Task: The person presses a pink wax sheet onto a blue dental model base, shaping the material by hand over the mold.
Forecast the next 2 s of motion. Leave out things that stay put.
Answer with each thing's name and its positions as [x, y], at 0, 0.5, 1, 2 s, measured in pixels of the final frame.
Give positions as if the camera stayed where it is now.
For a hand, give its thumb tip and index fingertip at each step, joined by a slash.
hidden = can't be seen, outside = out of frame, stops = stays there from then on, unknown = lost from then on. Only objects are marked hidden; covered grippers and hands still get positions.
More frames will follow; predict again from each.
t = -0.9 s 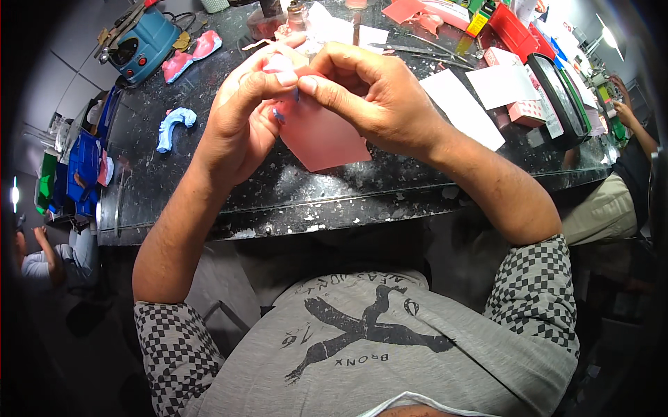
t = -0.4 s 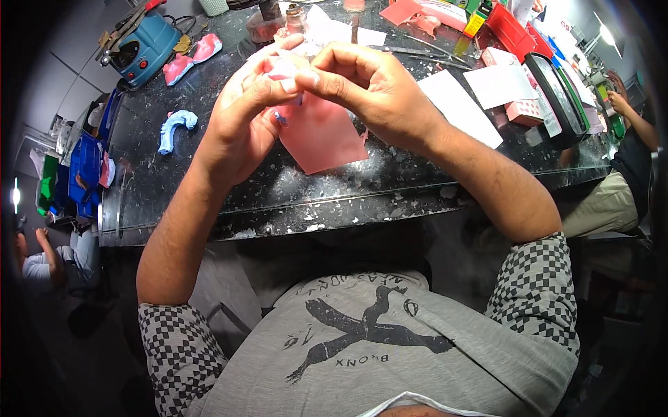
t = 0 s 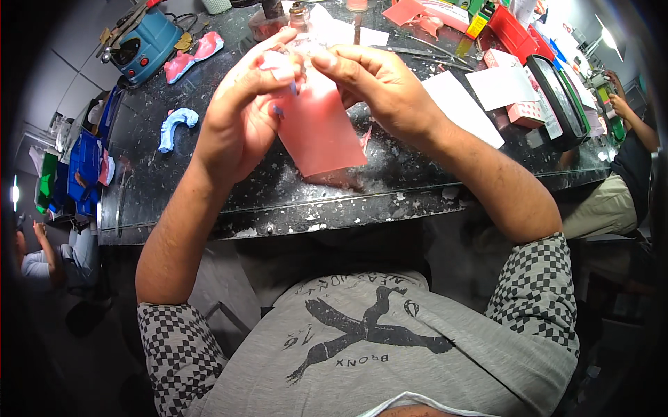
blue dental model with pink wax: [280, 77] [285, 64] [290, 70] [301, 81]
pink wax sheet: [319, 125] [335, 99] [342, 102] [347, 102]
left hand: [282, 77]/[301, 38] [299, 72]/[293, 36] [297, 74]/[294, 57] [295, 86]/[309, 66]
right hand: [314, 72]/[314, 86] [324, 92]/[316, 64] [325, 89]/[317, 68] [333, 98]/[320, 68]

